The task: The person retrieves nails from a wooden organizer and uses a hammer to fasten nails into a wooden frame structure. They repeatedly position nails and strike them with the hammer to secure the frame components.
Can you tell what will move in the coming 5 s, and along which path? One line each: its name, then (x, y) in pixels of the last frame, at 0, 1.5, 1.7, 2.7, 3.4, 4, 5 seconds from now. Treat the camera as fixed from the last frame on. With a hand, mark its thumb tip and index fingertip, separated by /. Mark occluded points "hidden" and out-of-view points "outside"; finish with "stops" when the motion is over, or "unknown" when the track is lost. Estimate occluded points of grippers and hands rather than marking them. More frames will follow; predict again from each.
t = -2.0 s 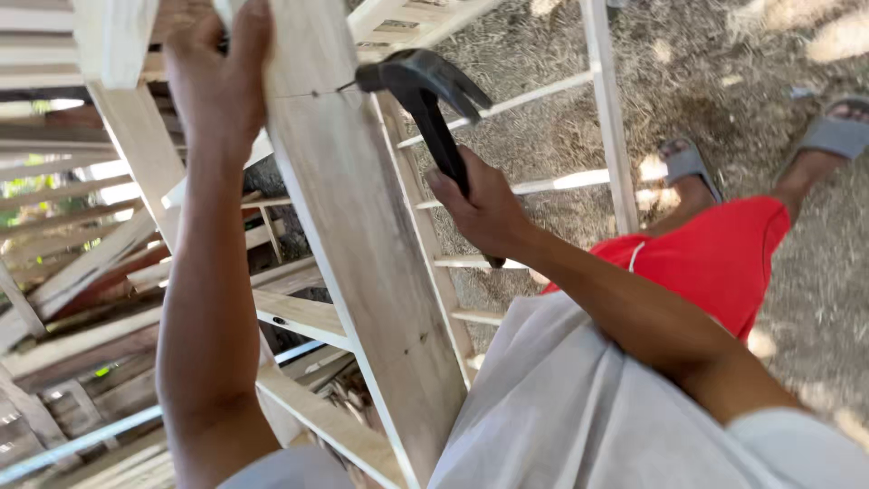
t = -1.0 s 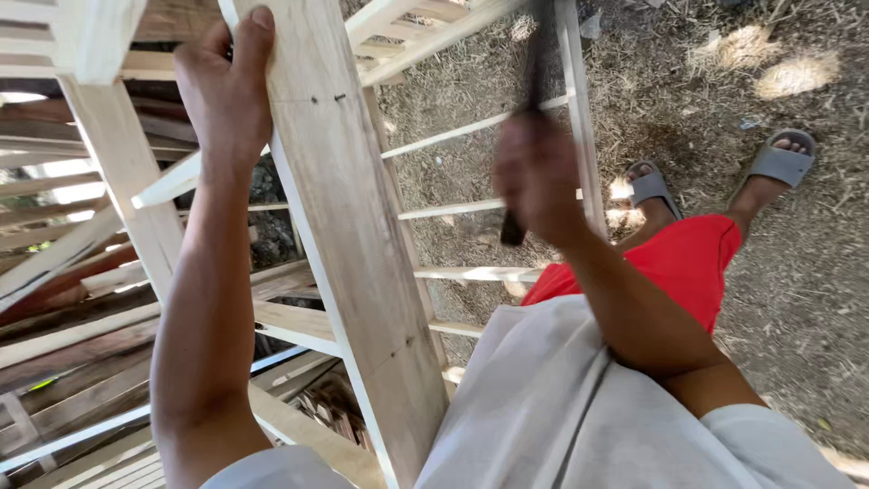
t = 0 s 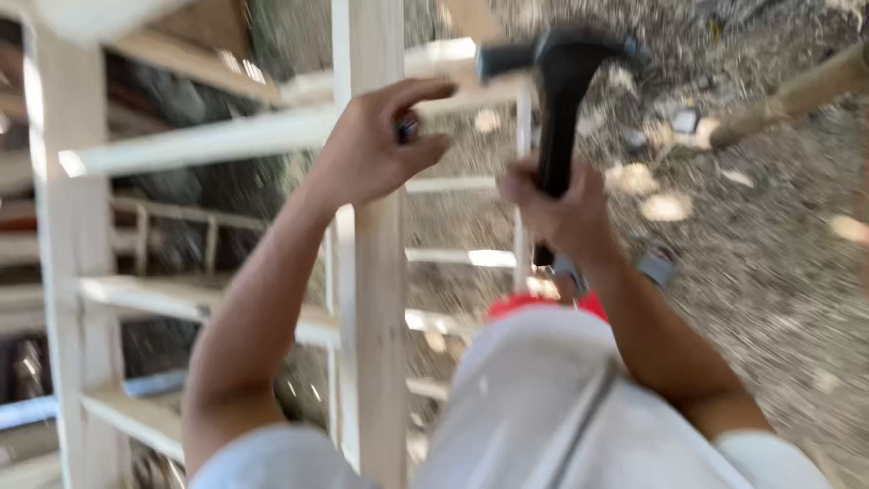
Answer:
black claw hammer: (557, 125) outside (579, 0) (562, 22) outside (501, 24) outside
bunch of steel nails: (406, 129) hidden outside outside hidden hidden hidden
right hand: (518, 196)/(516, 195) outside (551, 3)/(557, 5) (529, 14)/(511, 31) outside/(516, 9) (504, 3)/(484, 14) outside/(456, 13)

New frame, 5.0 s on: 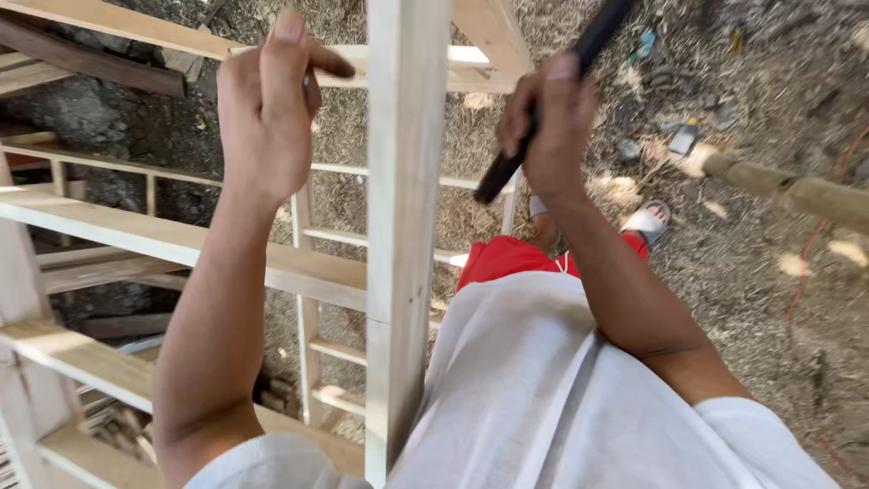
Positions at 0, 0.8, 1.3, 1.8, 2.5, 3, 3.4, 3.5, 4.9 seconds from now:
black claw hammer: (581, 57) (717, 202) outside outside (726, 257) (632, 190) (583, 160) (589, 153) (566, 123)
bunch of steel nails: hidden hidden hidden (806, 212) (669, 237) (589, 141) (547, 90) (548, 91) hidden
single steel nail: hidden hidden hidden hidden (698, 236) hidden hidden hidden (565, 93)
left hand: (305, 24)/(342, 85) outside outside (806, 160)/(827, 195) (674, 242)/(685, 238) (568, 120)/(566, 120) (548, 100)/(549, 98) (548, 101)/(550, 99) unknown
right hand: (525, 64)/(513, 92) (704, 164)/(703, 195) (845, 182)/(832, 190) (808, 256)/(809, 252) (698, 255)/(696, 264) (629, 180)/(619, 186) (579, 155)/(571, 162) (584, 148)/(577, 155) (566, 122)/(556, 131)

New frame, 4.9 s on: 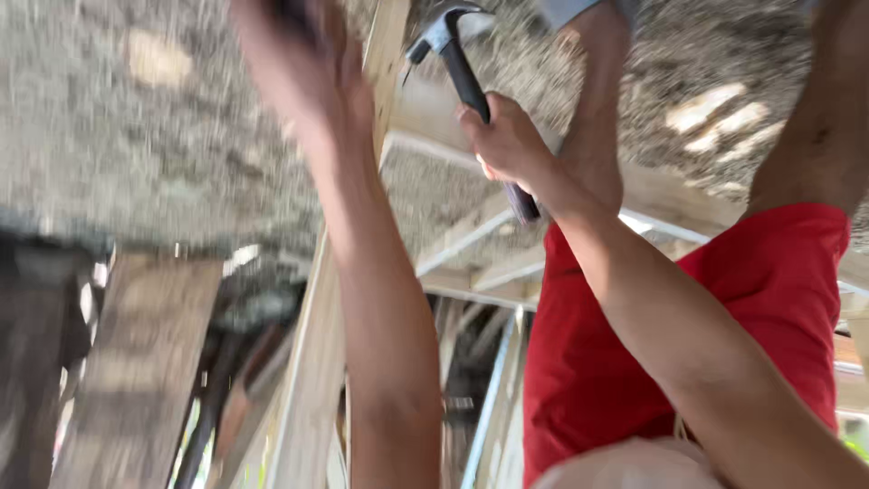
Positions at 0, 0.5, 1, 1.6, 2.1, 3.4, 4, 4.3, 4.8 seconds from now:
black claw hammer: (468, 90) (492, 68) (506, 75) (462, 107) (664, 213) (820, 240) (720, 203) (752, 180) (750, 167)
bunch of steel nails: hidden (435, 289) (451, 310) (459, 261) (615, 233) hidden (560, 138) (567, 136) (566, 133)
single steel nail: hidden hidden hidden hidden hidden (760, 264) (572, 135) (577, 133) (579, 128)
right hand: (465, 105)/(475, 112) (482, 93)/(489, 105) (469, 89)/(474, 107) (449, 130)/(467, 135) (655, 263)/(657, 235) (786, 279)/(797, 289) (695, 213)/(713, 195) (732, 187)/(748, 178) (716, 159)/(699, 174)

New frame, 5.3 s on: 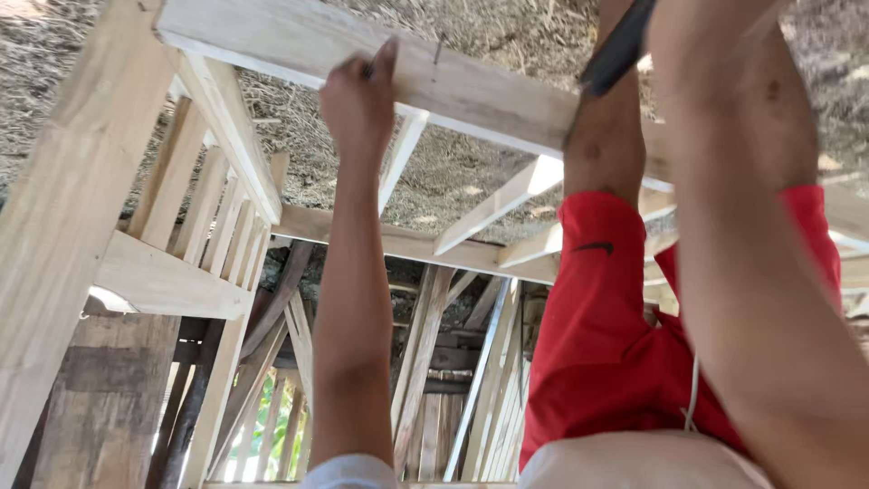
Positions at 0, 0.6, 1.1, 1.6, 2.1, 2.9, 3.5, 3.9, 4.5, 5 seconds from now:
black claw hammer: (550, 73) (489, 92) (487, 84) (507, 88) (694, 144) outside (799, 165) (795, 140) (794, 131) (827, 92)
bunch of steel nails: (367, 71) (333, 104) (340, 101) (343, 124) (574, 153) outside (579, 106) (580, 108) (580, 104) (504, 153)
single steel nail: hidden hidden hidden hidden (633, 204) outside (606, 106) stops
left hand: (393, 55)/(387, 88) (354, 78)/(363, 119) (358, 70)/(367, 113) (349, 87)/(379, 111) (518, 115)/(567, 137) outside (599, 103)/(595, 98) (597, 107)/(593, 103) (592, 106)/(585, 102) (527, 130)/(517, 168)

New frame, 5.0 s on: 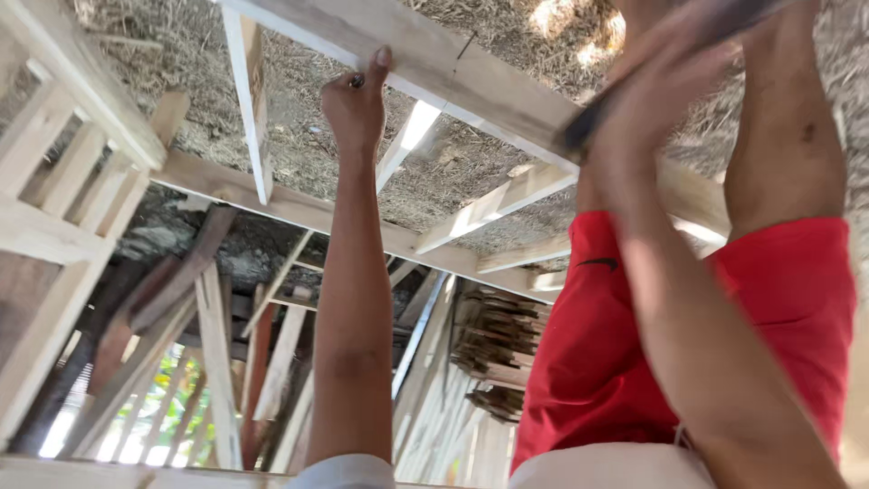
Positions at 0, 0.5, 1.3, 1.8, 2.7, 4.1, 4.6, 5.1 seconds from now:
black claw hammer: (686, 43) (546, 95) (522, 87) (666, 111) outside (732, 184) (757, 167) (751, 169)
bunch of steel nails: (356, 80) (364, 72) (498, 129) (617, 180) (862, 238) (576, 121) (584, 122) (584, 120)
single steel nail: hidden hidden hidden hidden outside (589, 119) stops
left hand: (382, 56)/(374, 104) (390, 47)/(385, 95) (398, 42)/(389, 53) (662, 196)/(670, 142) outside (595, 117)/(597, 118) (599, 123)/(600, 120) (592, 121)/(594, 119)
right hand: (674, 32)/(680, 39) (554, 87)/(565, 90) (544, 85)/(550, 94) (655, 191)/(653, 173) outside (709, 199)/(704, 206) (729, 176)/(727, 170) (719, 172)/(716, 175)

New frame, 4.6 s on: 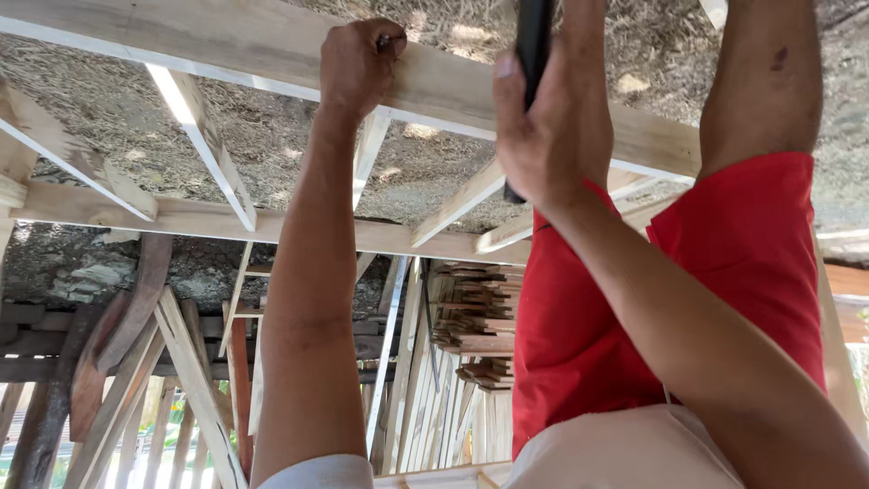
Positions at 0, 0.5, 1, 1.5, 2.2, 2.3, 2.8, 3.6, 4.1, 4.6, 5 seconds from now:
black claw hammer: (532, 43) (545, 50) (570, 35) (475, 76) (574, 42) (544, 37) (588, 96) outside outside (731, 135) (739, 110)
bunch of steel nails: (383, 42) (394, 42) (296, 73) (309, 87) (317, 79) (343, 89) (546, 167) outside (754, 191) (542, 72) (545, 75)
single steel nail: hidden hidden hidden hidden hidden hidden hidden hidden (845, 180) (555, 67) (556, 73)
left hand: (401, 40)/(402, 35) (403, 41)/(406, 37) (322, 49)/(322, 89) (316, 57)/(332, 89) (325, 60)/(339, 86) (324, 60)/(333, 80) (602, 182)/(598, 127) outside (832, 196)/(830, 180) (562, 67)/(559, 67) (561, 76)/(555, 74)
right hand: (498, 63)/(506, 58) (506, 64)/(512, 70) (523, 58)/(528, 35) (504, 97)/(511, 93) outside/(543, 21) (504, 31)/(514, 52) (590, 181)/(587, 165) outside outside (720, 171)/(707, 167) (717, 132)/(708, 122)

